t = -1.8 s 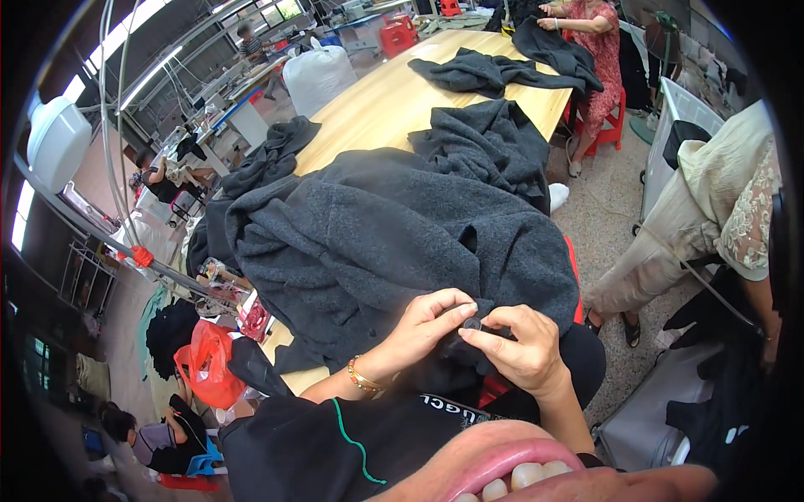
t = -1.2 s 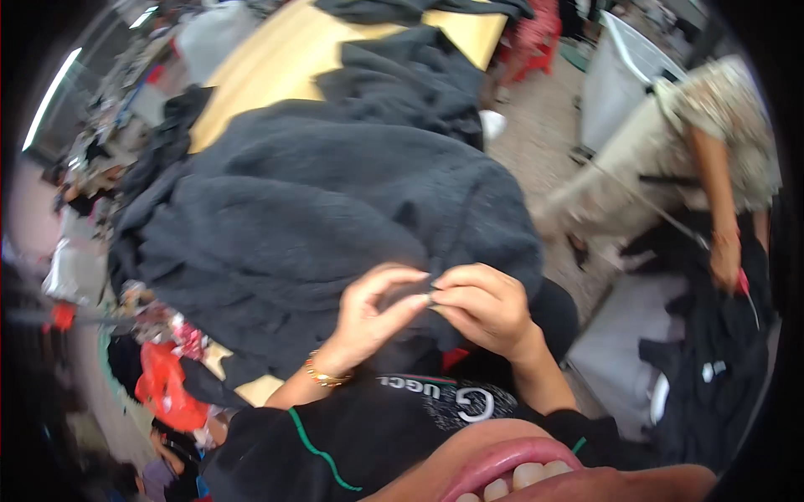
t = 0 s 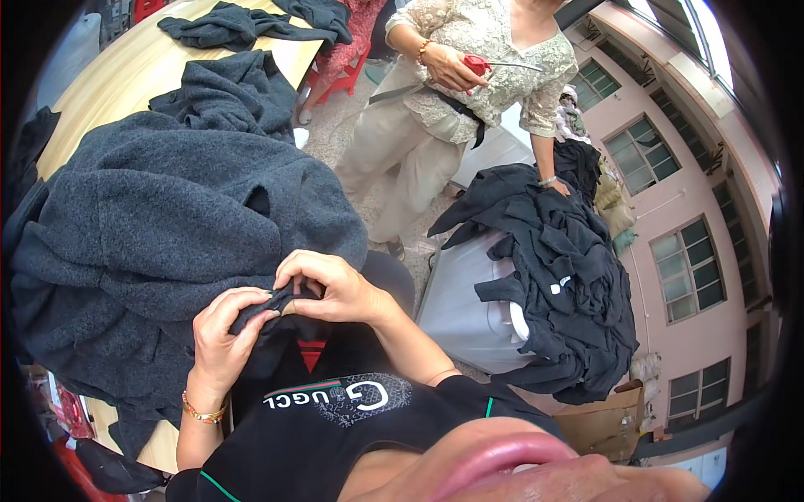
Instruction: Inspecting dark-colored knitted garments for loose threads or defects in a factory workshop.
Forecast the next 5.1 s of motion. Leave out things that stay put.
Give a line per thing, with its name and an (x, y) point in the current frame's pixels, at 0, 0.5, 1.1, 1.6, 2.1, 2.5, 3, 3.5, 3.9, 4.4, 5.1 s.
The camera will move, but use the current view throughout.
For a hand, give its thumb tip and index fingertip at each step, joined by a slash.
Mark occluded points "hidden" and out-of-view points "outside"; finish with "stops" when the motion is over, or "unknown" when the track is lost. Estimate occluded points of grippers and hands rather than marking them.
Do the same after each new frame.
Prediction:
dark grey knitted cardigan: (201, 232) (192, 237) (192, 227) (212, 235) (216, 231) (226, 228) (224, 228) (221, 241) (215, 248) (232, 249) (218, 248)
left hand: (267, 314)/(262, 299) (275, 326)/(271, 311) (267, 322)/(265, 310) (249, 307)/(256, 297) (243, 277)/(246, 266) (234, 264)/(237, 252) (215, 354)/(217, 341) (186, 356)/(185, 344) (156, 345)/(163, 339) (184, 356)/(186, 355) (269, 329)/(269, 317)
right hand: (286, 312)/(279, 287) (297, 320)/(292, 299) (286, 320)/(282, 299) (282, 311)/(286, 296) (281, 295)/(289, 281) (297, 304)/(308, 290) (362, 274)/(362, 262) (355, 269)/(346, 262) (350, 273)/(341, 259) (363, 274)/(361, 270) (308, 339)/(301, 329)

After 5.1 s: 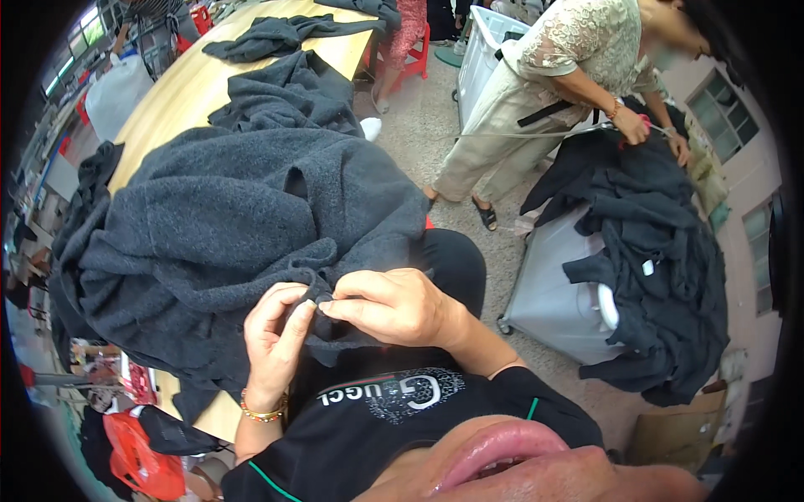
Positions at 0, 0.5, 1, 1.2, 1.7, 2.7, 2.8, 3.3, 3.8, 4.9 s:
dark grey knitted cardigan: (258, 232) (273, 218) (282, 229) (276, 233) (273, 238) (272, 242) (272, 242) (285, 246) (309, 245) (256, 234)
left hand: (312, 307)/(313, 295) (325, 309)/(317, 283) (320, 321)/(313, 299) (317, 322)/(312, 305) (329, 335)/(324, 324) (299, 337)/(303, 326) (288, 339)/(294, 331) (297, 348)/(297, 340) (275, 347)/(281, 338) (362, 327)/(361, 318)
right hand: (347, 317)/(337, 307) (353, 302)/(332, 293) (357, 311)/(326, 283) (345, 318)/(330, 293) (354, 337)/(345, 308) (365, 297)/(348, 278) (376, 314)/(354, 289) (420, 279)/(414, 267) (437, 268)/(426, 262) (392, 355)/(365, 349)

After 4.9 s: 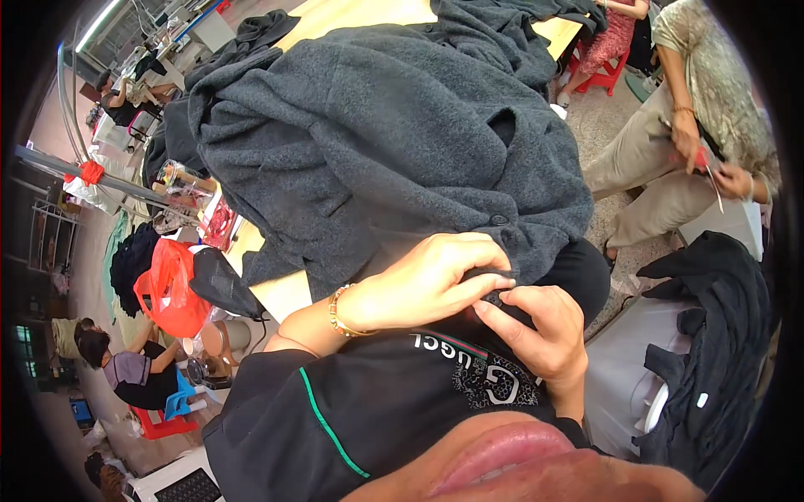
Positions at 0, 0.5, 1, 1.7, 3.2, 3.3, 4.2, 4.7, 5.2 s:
dark grey knitted cardigan: (408, 151) (412, 151) (414, 151) (407, 157) (373, 177) (424, 196) stops
dark grey knitted cardigan: (496, 31) (496, 31) (496, 31) (496, 31) (496, 31) (496, 31) (489, 62) (569, 86) (677, 147)
left hand: (494, 287)/(496, 278) (484, 314)/(496, 273) (483, 309)/(491, 278) (468, 296)/(481, 280) (174, 7)/(173, 14) outside/(226, 3) outside unknown
right hand: (499, 328)/(485, 309) (509, 301)/(506, 291) (499, 305)/(503, 295) (499, 295)/(507, 279) (444, 307)/(426, 292) (460, 292)/(445, 273) (540, 227)/(542, 206) (598, 142)/(675, 109) (746, 169)/(736, 136)

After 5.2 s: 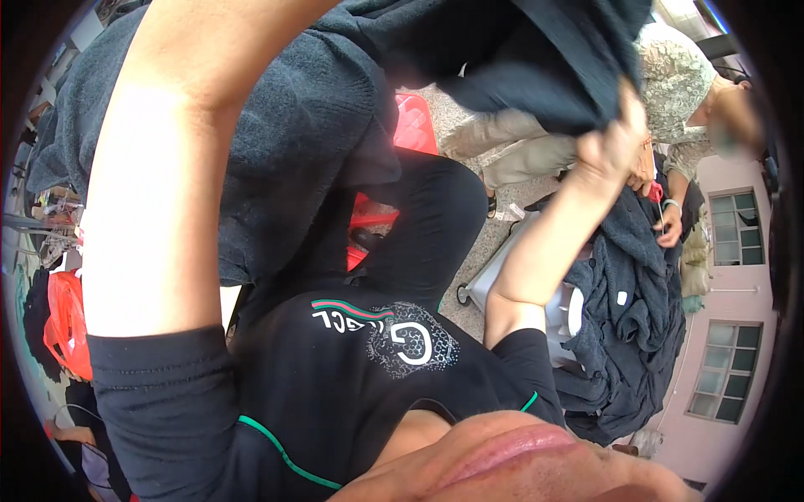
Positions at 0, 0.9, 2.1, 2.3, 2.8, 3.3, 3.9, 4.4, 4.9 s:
dark grey knitted cardigan: (540, 63) (540, 149) (504, 120) (495, 113) (522, 107) (586, 128) (575, 122) stops
right hand: (622, 73)/(609, 49) (647, 141)/(651, 103) (609, 148)/(611, 119) (584, 85)/(583, 62) (679, 95)/(667, 78) unknown

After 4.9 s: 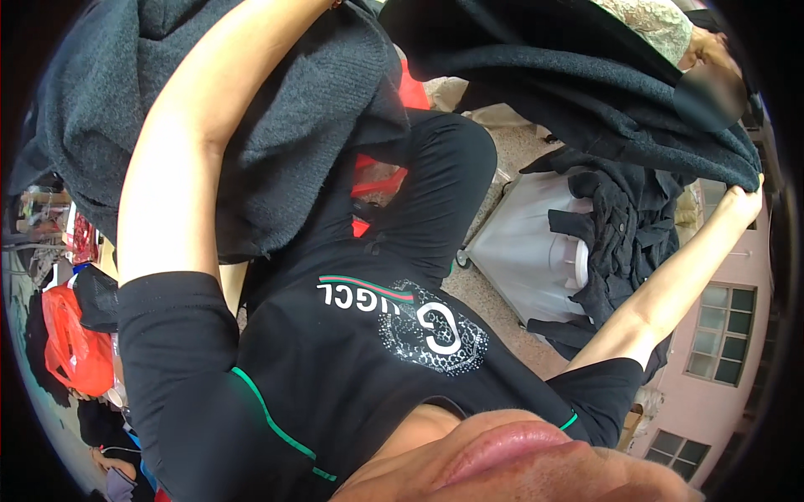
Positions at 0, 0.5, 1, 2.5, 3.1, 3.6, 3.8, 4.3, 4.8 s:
dark grey knitted cardigan: (578, 82) (578, 54) (535, 78) (475, 57) (455, 52) (493, 103) (479, 78) (472, 65) (466, 68)
left hand: outside outside (502, 40)/(490, 30) (471, 61)/(465, 64) (485, 84)/(481, 62) (484, 121)/(483, 92) (477, 119)/(474, 94) (461, 117)/(470, 88) (456, 119)/(467, 99)
right hand: (757, 171)/(750, 156) (716, 106)/(703, 84) (592, 116)/(599, 87) (483, 105)/(470, 83) (494, 95)/(495, 81) (495, 122)/(499, 105) (494, 124)/(496, 105) (480, 127)/(490, 82) (469, 125)/(475, 103)

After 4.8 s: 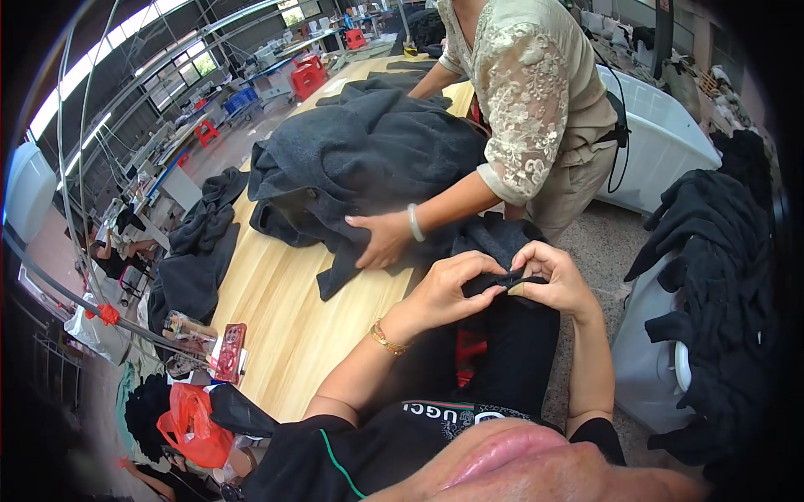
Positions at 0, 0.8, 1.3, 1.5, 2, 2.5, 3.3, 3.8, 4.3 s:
dark grey knitted cardigan: (496, 245) (477, 243) (484, 264) (482, 274) (467, 247) (472, 222) (446, 300) (430, 286) (420, 270)
left hand: (498, 292)/(501, 273) (494, 284)/(491, 269) (483, 264)/(481, 258) (473, 271)/(468, 265) (439, 206)/(436, 209) (319, 159)/(328, 140) (401, 275)/(407, 278) (429, 258)/(432, 255) (439, 258)/(441, 250)
right hand: (514, 290)/(514, 269) (509, 279)/(515, 265) (497, 272)/(504, 259) (516, 266)/(520, 256) (524, 272)/(523, 261) (632, 166)/(620, 138) (579, 271)/(578, 257) (498, 266)/(487, 257) (458, 262)/(448, 252)

